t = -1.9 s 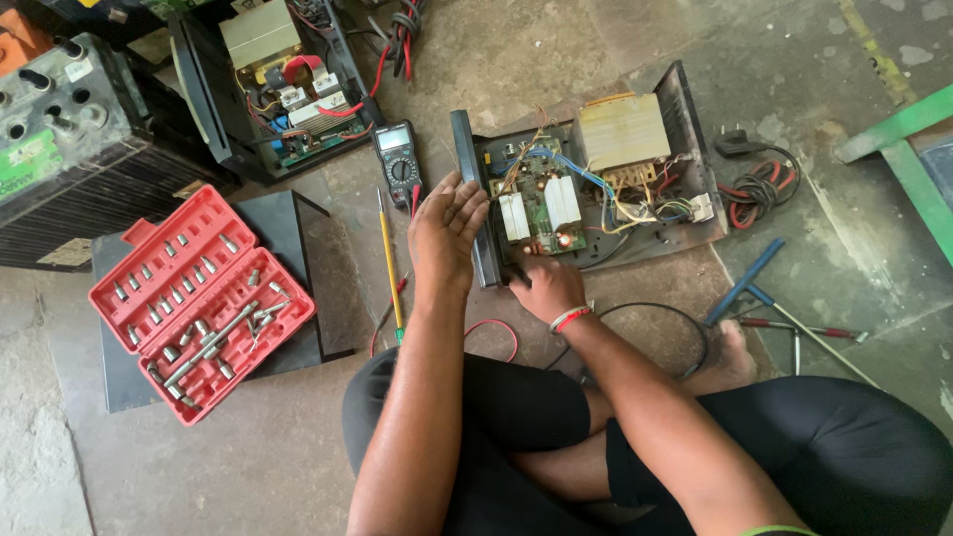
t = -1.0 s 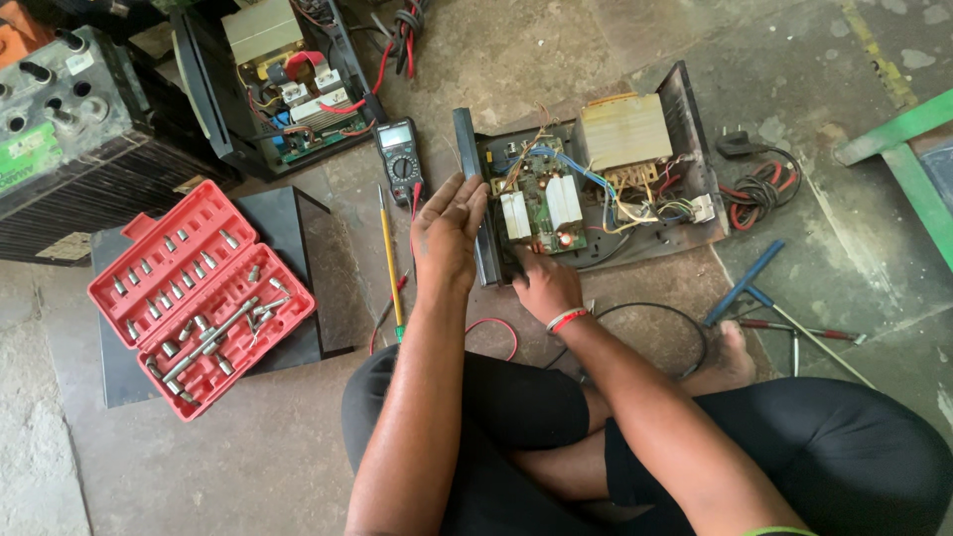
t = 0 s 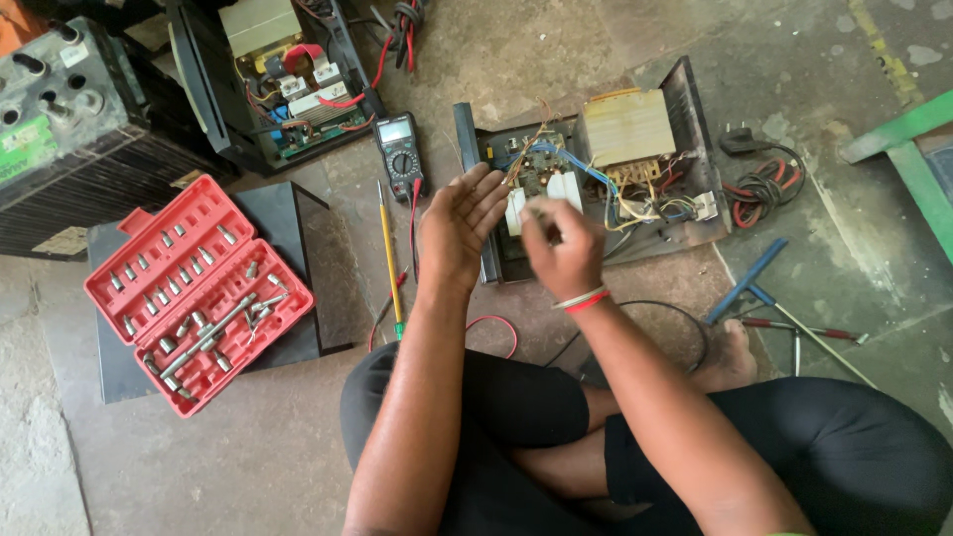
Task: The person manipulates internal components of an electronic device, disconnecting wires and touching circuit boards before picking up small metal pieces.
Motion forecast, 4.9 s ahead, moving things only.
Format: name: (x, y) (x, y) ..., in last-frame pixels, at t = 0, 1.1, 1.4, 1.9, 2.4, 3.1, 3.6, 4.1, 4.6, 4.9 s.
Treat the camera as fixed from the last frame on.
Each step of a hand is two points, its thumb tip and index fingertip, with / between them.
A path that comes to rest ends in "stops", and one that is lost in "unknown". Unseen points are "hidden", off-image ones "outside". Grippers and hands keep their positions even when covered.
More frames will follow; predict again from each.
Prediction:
small metal screw: (530, 208) (542, 172) (489, 129) hidden hidden hidden hidden hidden hidden hidden
left hand: (451, 182)/(485, 168) (405, 181)/(412, 170) (398, 184)/(410, 172) (381, 175)/(402, 160) (390, 171)/(411, 160) stops
right hand: (526, 211)/(531, 205) (546, 178)/(552, 169) (491, 134)/(491, 128) (490, 117)/(491, 114) (486, 117)/(489, 117) (483, 115)/(487, 121) (476, 117)/(483, 124) (481, 124)/(487, 129) stops

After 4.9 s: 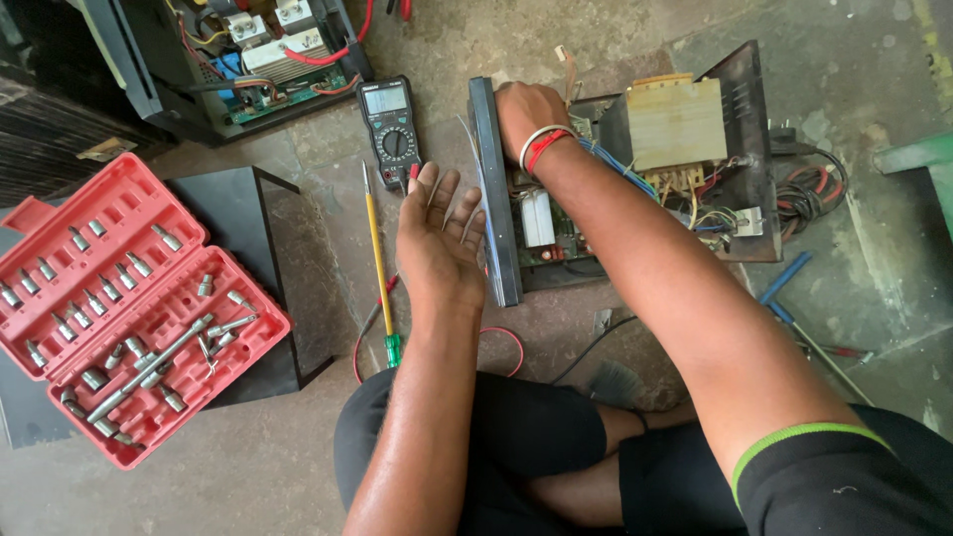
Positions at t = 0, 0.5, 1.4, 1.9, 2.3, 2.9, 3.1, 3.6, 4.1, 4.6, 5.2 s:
right hand: (501, 113)/(507, 114) (504, 117)/(511, 119) (506, 113)/(511, 111) (501, 122)/(502, 120) (508, 119)/(504, 119) (504, 123)/(504, 121) (502, 125)/(503, 125) (501, 127)/(500, 127) (498, 122)/(499, 124) (498, 121)/(500, 122) (501, 135)/(530, 131)

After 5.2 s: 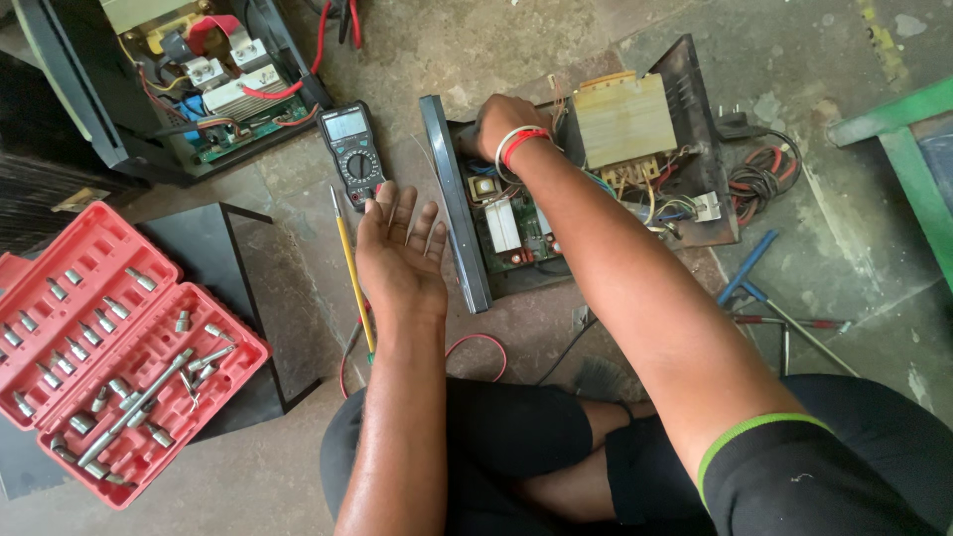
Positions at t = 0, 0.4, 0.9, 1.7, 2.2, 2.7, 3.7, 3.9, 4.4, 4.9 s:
right hand: (459, 144)/(488, 136) (459, 141)/(475, 134) (462, 149)/(463, 127) (463, 156)/(476, 141) (466, 148)/(474, 142) (468, 150)/(468, 132) (466, 150)/(469, 133) (464, 148)/(471, 127) (464, 145)/(475, 135) (483, 145)/(470, 132)

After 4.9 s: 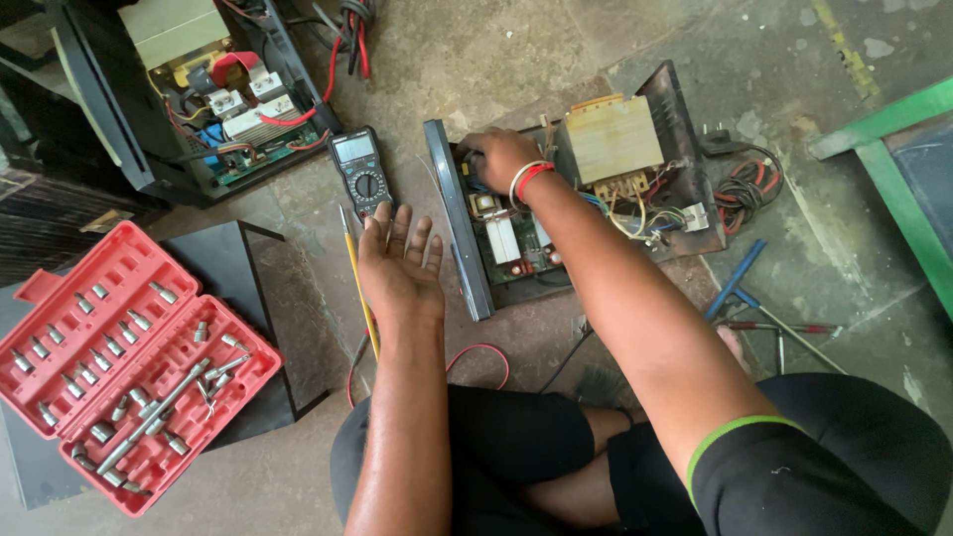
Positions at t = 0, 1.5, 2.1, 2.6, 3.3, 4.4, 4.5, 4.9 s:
right hand: (475, 163)/(462, 151) (468, 162)/(463, 157) (464, 147)/(465, 151) (456, 144)/(458, 146) (463, 145)/(457, 149) (454, 143)/(459, 139) (454, 143)/(461, 137) (449, 150)/(455, 149)

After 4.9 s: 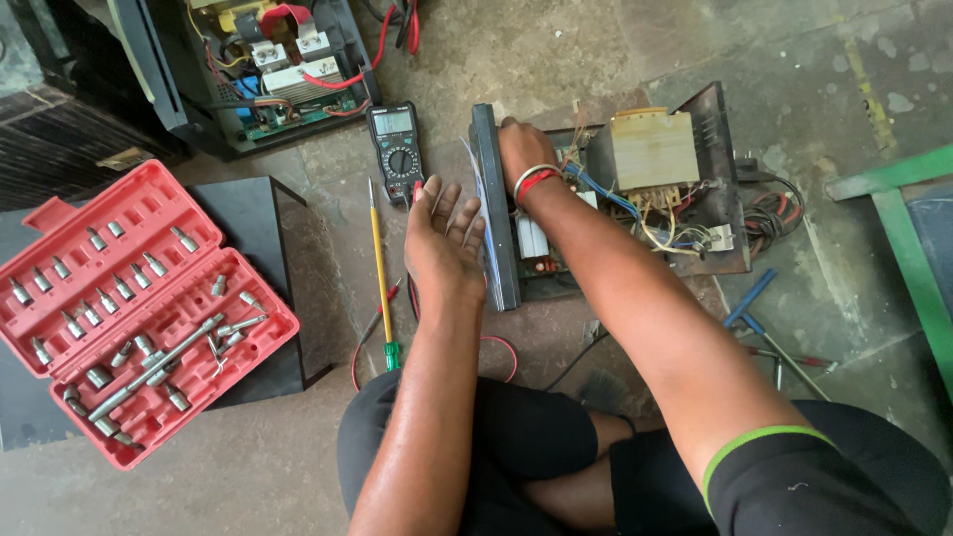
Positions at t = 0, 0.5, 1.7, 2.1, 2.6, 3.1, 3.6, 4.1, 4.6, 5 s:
left hand: (419, 195)/(437, 177) (417, 198)/(434, 180) (500, 197)/(495, 187) (508, 196)/(499, 185) (511, 192)/(505, 184) (510, 186)/(500, 175) (505, 183)/(497, 173) (458, 176)/(460, 158) (650, 296)/(660, 277) (662, 319)/(663, 311)
right hand: (493, 144)/(498, 145) (569, 122)/(576, 120) (570, 170)/(563, 174) (570, 174)/(565, 178) (575, 157)/(564, 162) (579, 154)/(573, 156) (587, 168)/(583, 167) (563, 157)/(566, 149) (664, 294)/(646, 292) (669, 310)/(657, 321)

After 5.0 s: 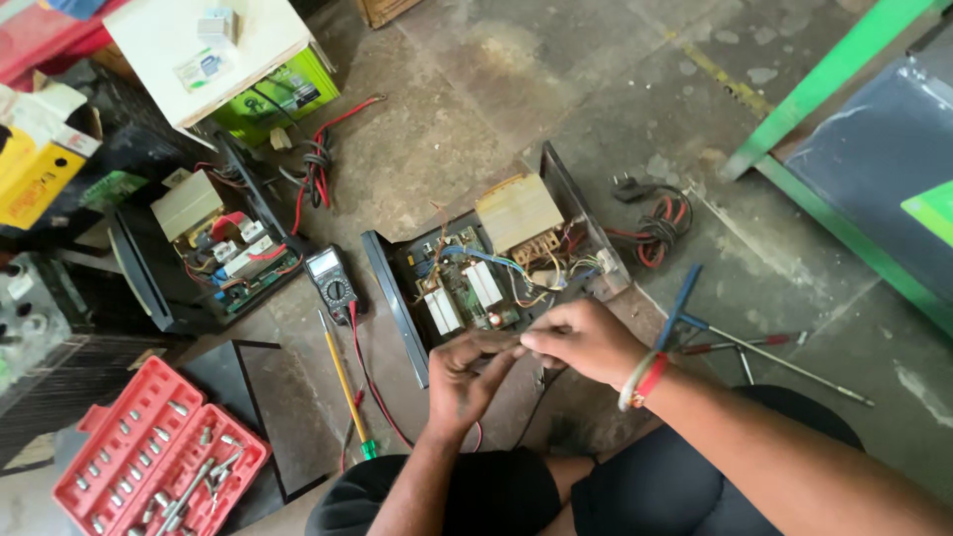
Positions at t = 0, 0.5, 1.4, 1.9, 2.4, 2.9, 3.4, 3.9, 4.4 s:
left hand: (517, 352)/(515, 345) (480, 207)/(476, 202) (486, 217)/(477, 202) (476, 212)/(466, 204) (468, 191)/(469, 187) (468, 203)/(469, 198) (472, 191)/(468, 180) (458, 186)/(453, 180) (465, 188)/(461, 183)
right hand: (526, 342)/(528, 352) (556, 417)/(557, 392) (563, 413)/(559, 393) (569, 387)/(557, 384) (566, 380)/(552, 376) (571, 383)/(554, 376) (577, 383)/(554, 370) (574, 387)/(548, 369) (568, 387)/(541, 364)

